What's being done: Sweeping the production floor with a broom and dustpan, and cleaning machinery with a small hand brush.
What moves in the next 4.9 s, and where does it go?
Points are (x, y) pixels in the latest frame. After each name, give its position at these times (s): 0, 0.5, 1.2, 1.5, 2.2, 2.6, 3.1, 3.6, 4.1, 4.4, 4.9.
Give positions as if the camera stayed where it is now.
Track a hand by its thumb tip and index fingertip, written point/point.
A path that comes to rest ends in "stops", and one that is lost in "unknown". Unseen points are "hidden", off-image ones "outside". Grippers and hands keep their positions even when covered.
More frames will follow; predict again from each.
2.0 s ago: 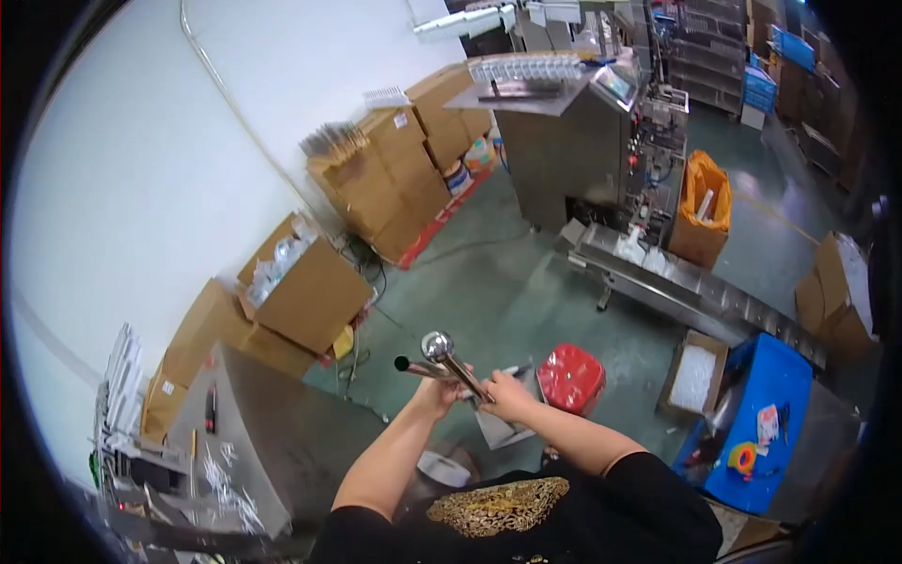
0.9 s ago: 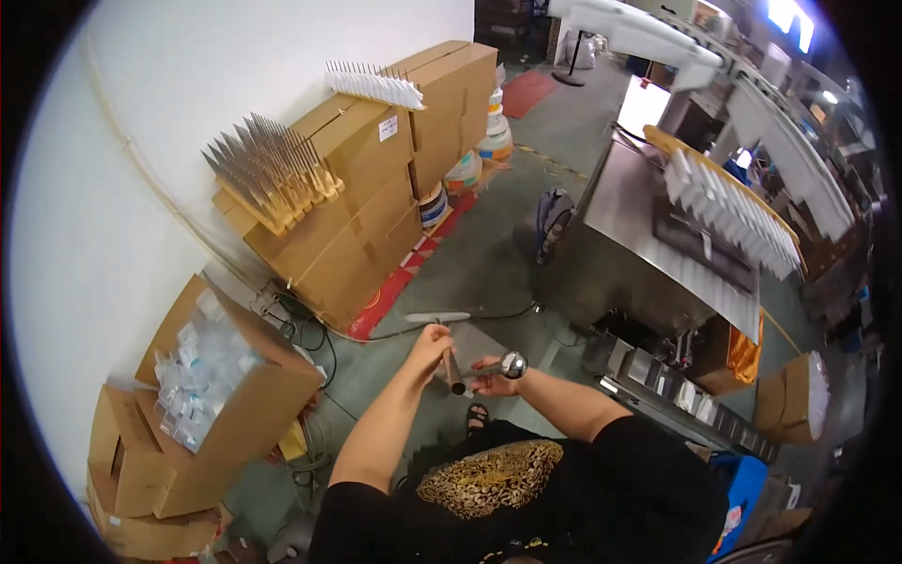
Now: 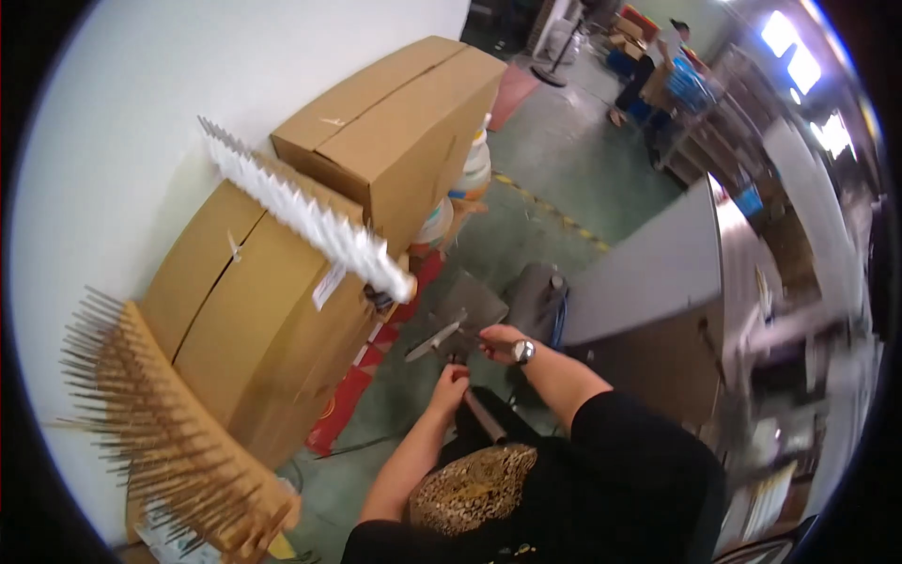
broom with metal handle and white head: (454, 361) (443, 299) (487, 204) (511, 201) (525, 222) (522, 272) (527, 234) (544, 240) (556, 225) (580, 211) (576, 180)
long-handled metal dustpan: (472, 310) (454, 272) (460, 257) (460, 257) (469, 248) (471, 251) (479, 250) (475, 248) (503, 194) (518, 160) (545, 158)
left hand: (466, 381)/(468, 372) (462, 311)/(461, 302) (506, 219)/(502, 213) (507, 223)/(493, 213) (540, 227)/(529, 222) (536, 225)/(526, 221) (537, 223)/(526, 222) (531, 218)/(522, 215) (562, 164)/(552, 159) (559, 130)/(554, 126) (581, 134)/(579, 130)
right hand: (485, 332)/(483, 332) (479, 273)/(479, 274) (527, 215)/(515, 219) (544, 221)/(537, 224) (543, 247)/(542, 240) (560, 294)/(552, 289) (549, 261)/(545, 255) (573, 268)/(564, 259) (591, 243)/(581, 239) (598, 231)/(591, 230) (585, 200)/(584, 198)

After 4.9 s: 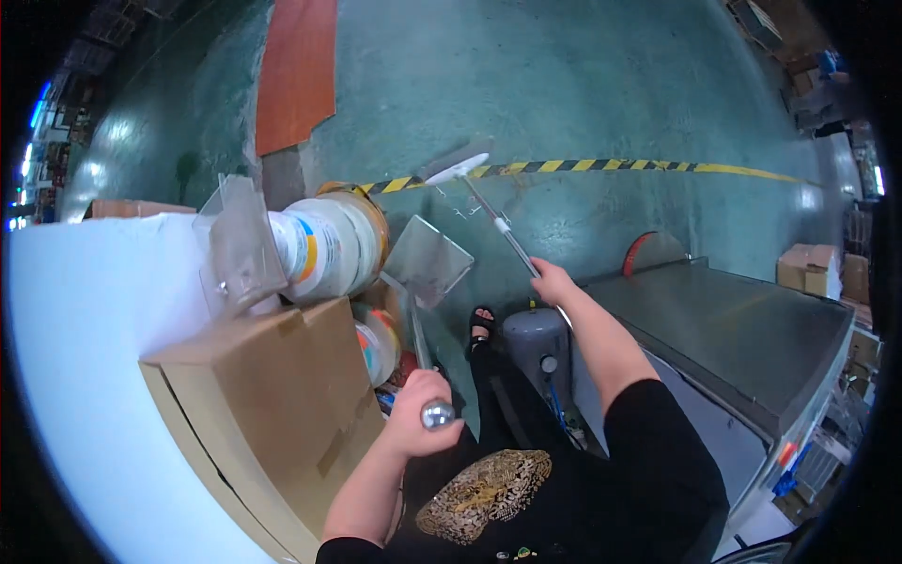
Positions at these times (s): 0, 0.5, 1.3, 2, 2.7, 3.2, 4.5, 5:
broom with metal handle and white head: (502, 226) (548, 266) (517, 302) (499, 261) (607, 265) (489, 281) (630, 154) (448, 126)
long-handled metal dustpan: (424, 268) (445, 250) (445, 248) (440, 240) (451, 231) (451, 136) (412, 81) (371, 55)
left hand: (460, 422)/(450, 404) (492, 316)/(482, 298) (484, 311)/(472, 294) (472, 269)/(464, 255) (400, 287)/(391, 276) (331, 220)/(333, 197) (275, 76)/(284, 77) (253, 15)/(259, 21)
right hand: (536, 282)/(533, 260) (576, 325)/(577, 305) (533, 373)/(537, 358) (510, 313)/(514, 295) (585, 316)/(597, 305) (466, 344)/(475, 332) (687, 202)/(693, 206) (498, 140)/(505, 147)

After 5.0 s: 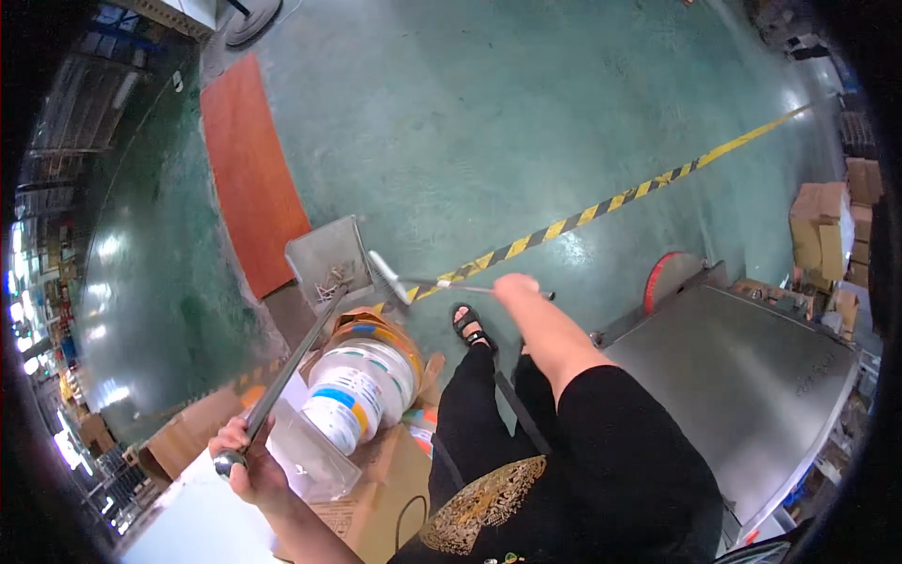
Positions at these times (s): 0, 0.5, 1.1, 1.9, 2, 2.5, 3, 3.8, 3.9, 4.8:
broom with metal handle and white head: (444, 285) (675, 209) (477, 106) (696, 131) (664, 94) (662, 84) (690, 210) (644, 210) (641, 216) (728, 139)
long-handled metal dustpan: (333, 268) (376, 197) (478, 114) outside outside (645, 7) (732, 64) (767, 142) stops
left hand: (237, 467)/(236, 443) (286, 363)/(280, 349) (401, 219)/(374, 223) outside/(474, 2) outside outside (715, 21)/(714, 18) (750, 80)/(756, 88) (750, 82)/(756, 90) (747, 86)/(750, 93)
right hand: (502, 290)/(510, 288) (719, 245)/(725, 250) (555, 142)/(552, 144) (745, 195)/(744, 207) (715, 161)/(713, 172) (686, 134)/(683, 144) (696, 258)/(683, 270) (611, 186)/(590, 188) (607, 188)/(586, 189) (714, 100)/(703, 104)

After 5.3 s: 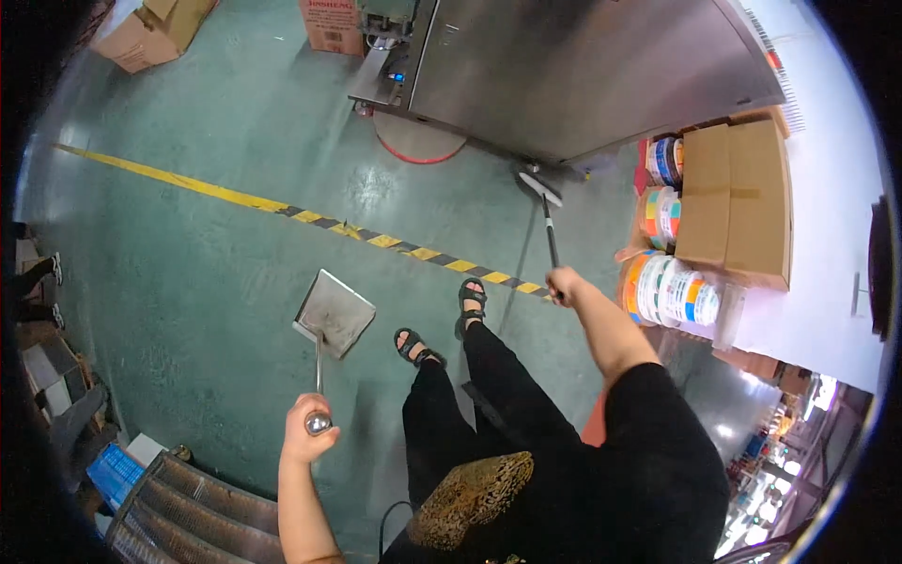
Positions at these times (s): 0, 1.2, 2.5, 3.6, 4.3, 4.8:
broom with metal handle and white head: (548, 223) (379, 184) (281, 133) (157, 262) outside (176, 86)
long-handled metal dustpan: (333, 317) (274, 379) (244, 347) (156, 292) (142, 119) (141, 98)
left hand: (341, 430)/(326, 416) (318, 465)/(304, 456) (268, 443)/(268, 433) (160, 369)/(165, 364) (115, 166)/(121, 166) (117, 128)/(121, 130)
right hand: (546, 284)/(547, 289) (473, 236)/(459, 209) (342, 181)/(347, 179) (183, 235)/(194, 236) (258, 14)/(265, 10) (201, 66)/(206, 73)

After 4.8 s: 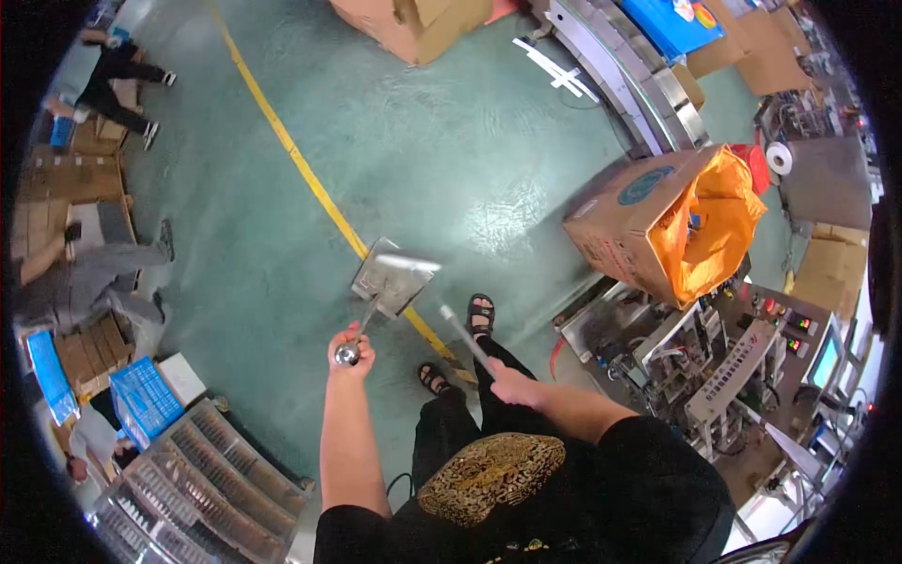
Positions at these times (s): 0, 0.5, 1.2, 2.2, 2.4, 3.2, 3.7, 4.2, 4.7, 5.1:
broom with metal handle and white head: (447, 313) (435, 285) (351, 366) (182, 308) (165, 298) (142, 304) (207, 387) (221, 419) (220, 402) (241, 422)
long-handled metal dustpan: (390, 285) (317, 337) (292, 419) (221, 435) (214, 435) (205, 423) (227, 448) (247, 452) (245, 457) (242, 459)
left hand: (354, 332)/(354, 323) (340, 396)/(340, 385) (318, 452)/(318, 444) (256, 478)/(257, 477) (245, 476)/(244, 475) (219, 475)/(218, 473) (248, 484)/(248, 483) (272, 489)/(270, 487) (265, 487)/(262, 484) (261, 481)/(260, 480)
right hand: (502, 385)/(495, 360) (533, 359)/(516, 330) (405, 416)/(399, 390) (206, 321)/(205, 302) (182, 306)/(184, 290) (155, 310)/(155, 303) (215, 388)/(212, 379) (213, 390)/(213, 394) (212, 378)/(211, 380) (218, 397)/(222, 399)

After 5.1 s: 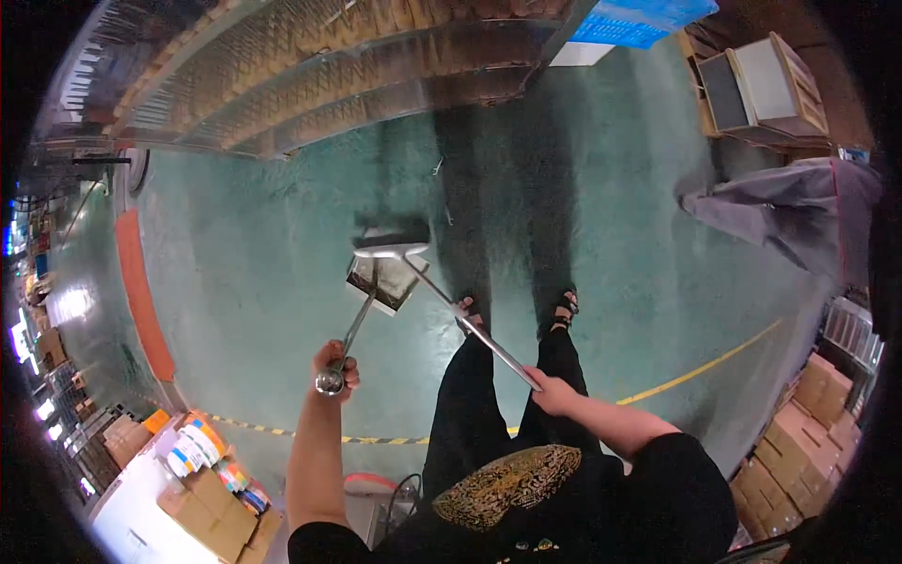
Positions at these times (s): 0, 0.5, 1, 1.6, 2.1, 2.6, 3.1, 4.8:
broom with metal handle and white head: (459, 314) (494, 275) (483, 358) (584, 463) (528, 553) outside outside outside
long-handled metal dustpan: (383, 279) (381, 287) (396, 299) (545, 409) (627, 509) outside outside outside
left hand: (332, 341)/(337, 349) (347, 350)/(347, 359) (339, 352)/(341, 364) (489, 420)/(482, 435) (605, 501)/(601, 506) outside outside outside
right hand: (540, 392)/(529, 365) (543, 367)/(538, 336) (533, 441)/(527, 408) (530, 502)/(531, 495) (501, 555)/(494, 553) (485, 563)/(482, 560) outside outside

